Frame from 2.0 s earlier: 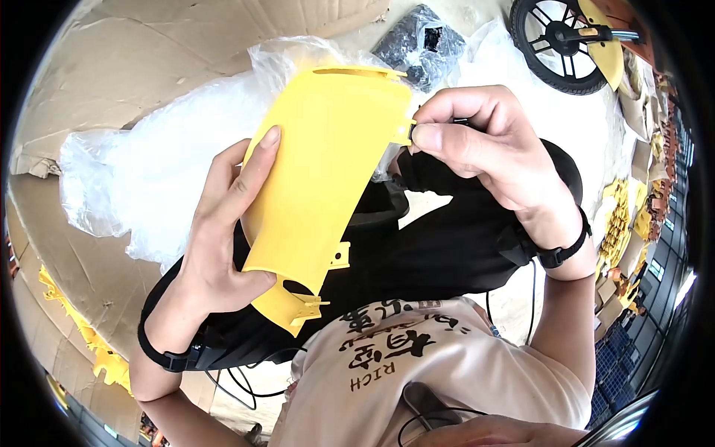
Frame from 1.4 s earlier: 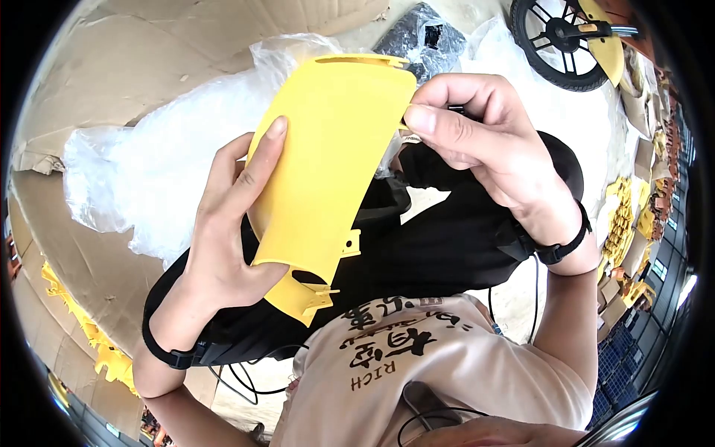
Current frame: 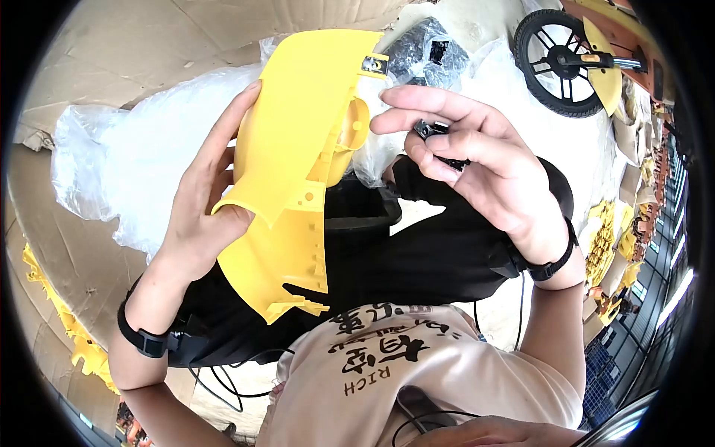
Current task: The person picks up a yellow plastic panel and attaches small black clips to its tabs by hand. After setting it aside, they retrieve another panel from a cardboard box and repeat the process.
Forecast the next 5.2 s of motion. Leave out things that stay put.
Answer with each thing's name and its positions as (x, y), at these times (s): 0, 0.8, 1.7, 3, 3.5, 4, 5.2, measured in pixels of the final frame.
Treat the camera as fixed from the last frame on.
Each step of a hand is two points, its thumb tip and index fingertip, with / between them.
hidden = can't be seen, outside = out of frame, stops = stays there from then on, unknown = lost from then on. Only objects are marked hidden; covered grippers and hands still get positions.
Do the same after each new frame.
yellow plastic panel: (293, 168) (288, 166) (285, 145) (311, 150) (316, 166) (317, 167) (284, 162)
small black clip: (374, 66) (350, 42) (341, 22) (404, 49) (401, 39) (390, 36) hidden
small black clip: hidden hidden (392, 142) (364, 200) (353, 197) (347, 180) (285, 109)
handful of small black clips: (438, 140) (445, 129) (423, 148) hidden hidden hidden (405, 157)
left hand: (245, 212)/(254, 88) (243, 194)/(251, 84) (254, 184)/(237, 78) (307, 181)/(255, 78) (309, 187)/(272, 79) (295, 190)/(276, 82) (250, 162)/(244, 81)
right hand: (439, 133)/(392, 92) (441, 121)/(406, 101) (410, 141)/(366, 129) (377, 189)/(372, 207) (381, 190)/(346, 194) (374, 181)/(336, 203) (407, 165)/(357, 131)

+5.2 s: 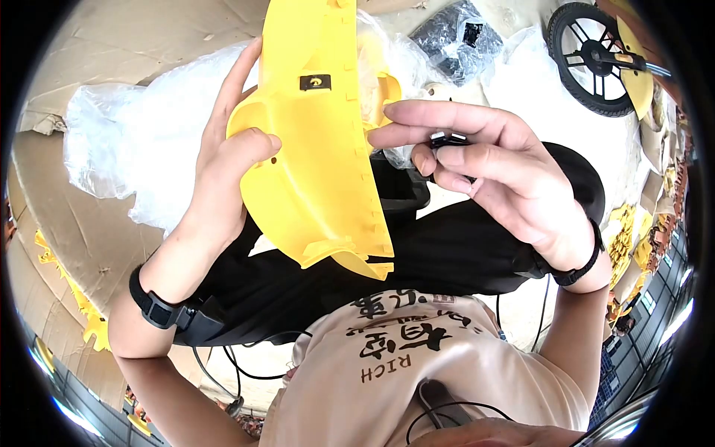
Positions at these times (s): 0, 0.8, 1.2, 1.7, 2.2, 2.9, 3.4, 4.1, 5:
yellow plastic panel: (313, 140) (330, 182) (338, 186) (343, 193) (344, 196) (346, 186) (355, 203) (341, 184) (344, 177)
small black clip: hidden (340, 47) (349, 48) (366, 53) (372, 56) (365, 58) (395, 62) (358, 33) (371, 18)
small black clip: (315, 82) (322, 81) (337, 81) (351, 86) (354, 91) (355, 90) (370, 93) (329, 67) (330, 70)
small black clip: hidden hidden (389, 194) (381, 203) (376, 215) (367, 211) (364, 232) (337, 192) (327, 226)
handful of small black clips: (449, 143) hidden hidden hidden hidden hidden hidden (445, 181) (448, 154)
left hand: (275, 139)/(268, 52) (289, 118)/(312, 123) (301, 115)/(328, 125) (314, 121)/(332, 128) (313, 128)/(334, 135) (316, 126)/(342, 132) (326, 134)/(351, 145) (297, 114)/(325, 121) (299, 124)/(328, 127)
right hand: (451, 151)/(396, 110) (425, 161)/(395, 164) (406, 189)/(376, 176) (401, 200)/(381, 194) (394, 212)/(381, 208) (379, 209)/(377, 206) (391, 224)/(362, 217) (432, 150)/(384, 131) (452, 166)/(396, 121)

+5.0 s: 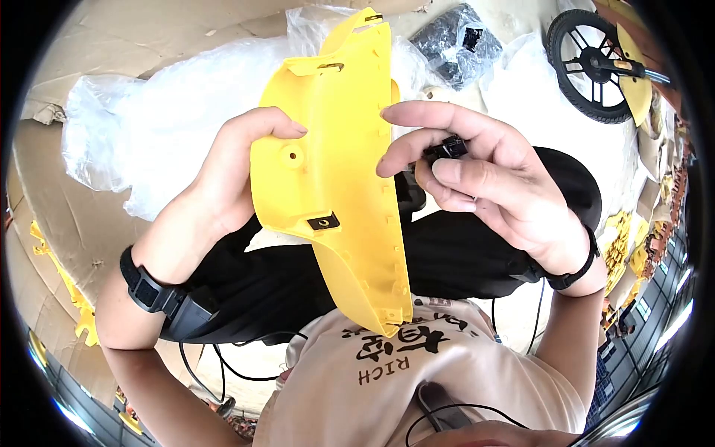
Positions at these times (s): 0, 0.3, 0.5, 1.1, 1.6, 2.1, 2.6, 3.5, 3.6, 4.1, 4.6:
yellow plastic panel: (341, 173) (339, 172) (337, 169) (347, 175) (347, 177) (341, 173) (323, 159) (303, 149) (301, 149) (295, 146) (304, 150)
small black clip: (331, 66) (329, 66) (334, 70) (324, 71) (326, 70) (315, 58) (290, 53) (265, 51) (263, 53) hidden hidden
small black clip: (323, 222) (320, 231) (321, 237) (303, 252) (311, 251) (305, 232) (299, 179) (278, 137) (277, 135) (279, 121) (286, 120)
small black clip: hidden hidden hidden hidden hidden hidden (438, 136) (419, 172) (417, 176) (406, 195) (399, 197)
handful of small black clips: (447, 150) (451, 152) (449, 154) (456, 140) (471, 153) (455, 148) (461, 146) (423, 172) (421, 176) (458, 185) (454, 188)
left hand: (298, 118)/(327, 124) (296, 118)/(327, 122) (296, 120)/(329, 123) (298, 117)/(331, 119) (301, 117)/(334, 119) (294, 108)/(330, 111) (271, 99)/(303, 101) (247, 92)/(274, 97) (245, 92)/(271, 96) (237, 88)/(260, 91) (247, 85)/(269, 89)
right hand: (451, 161)/(395, 116) (444, 172)/(399, 125) (441, 160)/(405, 123) (481, 89)/(409, 92) (496, 81)/(441, 134) (463, 149)/(410, 99) (445, 143)/(408, 98) (439, 147)/(402, 142) (436, 155)/(404, 150) (412, 192)/(396, 183) (417, 193)/(399, 186)

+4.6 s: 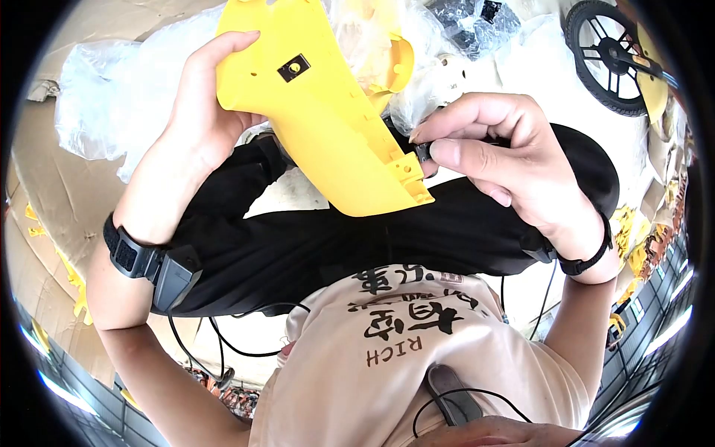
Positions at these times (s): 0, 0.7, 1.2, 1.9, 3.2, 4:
small black clip: (294, 68) (305, 72) (295, 71) (279, 68) (28, 295) hidden
small black clip: (423, 151) (410, 164) (406, 163) (421, 168) hidden hidden
handful of small black clips: (484, 146) (476, 151) (469, 147) hidden hidden (483, 103)
left hand: (251, 29)/(276, 38) (247, 25)/(269, 31) stops
right hand: (444, 148)/(422, 138) (424, 155)/(409, 133) (418, 158)/(395, 133) (438, 148)/(396, 162) (536, 79)/(495, 61) (471, 73)/(445, 45)

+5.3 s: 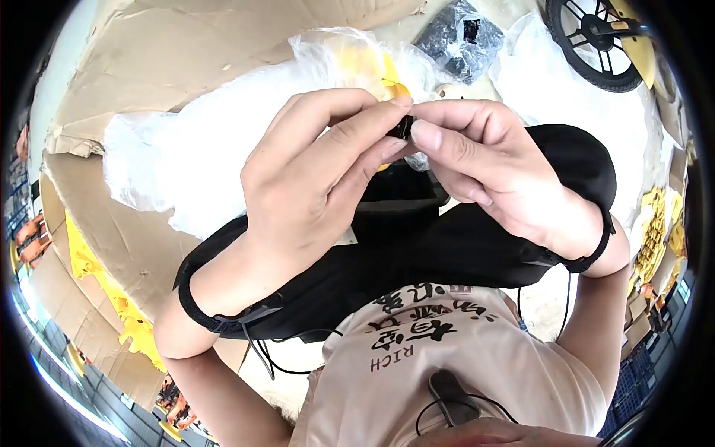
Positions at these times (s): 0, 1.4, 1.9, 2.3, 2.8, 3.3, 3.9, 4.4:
handful of small black clips: (402, 129) (401, 136) (407, 154) (407, 159) (411, 149) (414, 161) (396, 189) (453, 140)
left hand: (375, 138)/(399, 99) (381, 154)/(393, 119) (377, 164)/(402, 138) (382, 164)/(398, 143) (382, 159)/(404, 130) (391, 169)/(402, 145) (377, 193)/(385, 173) (370, 175)/(371, 127)
right hand: (425, 126)/(388, 125) (443, 116)/(415, 97) (425, 164)/(402, 129) (434, 157)/(410, 131) (436, 156)/(415, 120) (436, 161)/(416, 133) (428, 188)/(409, 160) (474, 131)/(439, 135)

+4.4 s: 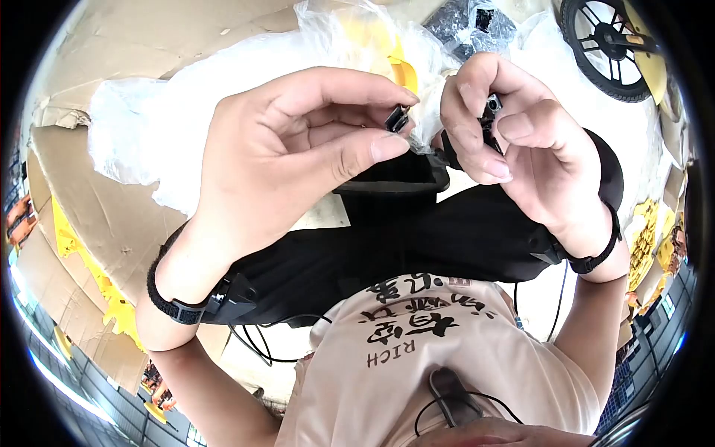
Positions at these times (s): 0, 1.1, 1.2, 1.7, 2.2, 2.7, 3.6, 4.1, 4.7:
yellow plastic panel: (397, 67) (397, 67) (397, 67) (397, 67) (397, 67) (397, 67) (397, 67) (392, 89) (417, 88)
handful of small black clips: (489, 115) (421, 146) (443, 144) (451, 144) (449, 126) (464, 70) (546, 83) (579, 93) (589, 101)
left hand: (388, 146)/(392, 91) (401, 165)/(415, 117) (391, 159)/(416, 118) (380, 142)/(431, 113) (392, 133)/(436, 103) (384, 109)/(411, 79) (516, 35)/(503, 28) (429, 99)/(403, 89) (445, 99)/(423, 95)
right hand: (515, 108)/(471, 109) (457, 140)/(406, 134) (446, 153)/(401, 130) (431, 164)/(410, 132) (458, 135)/(406, 111) (495, 71)/(424, 60) (537, 47)/(498, 27) (585, 41)/(546, 25) (593, 58)/(554, 26)

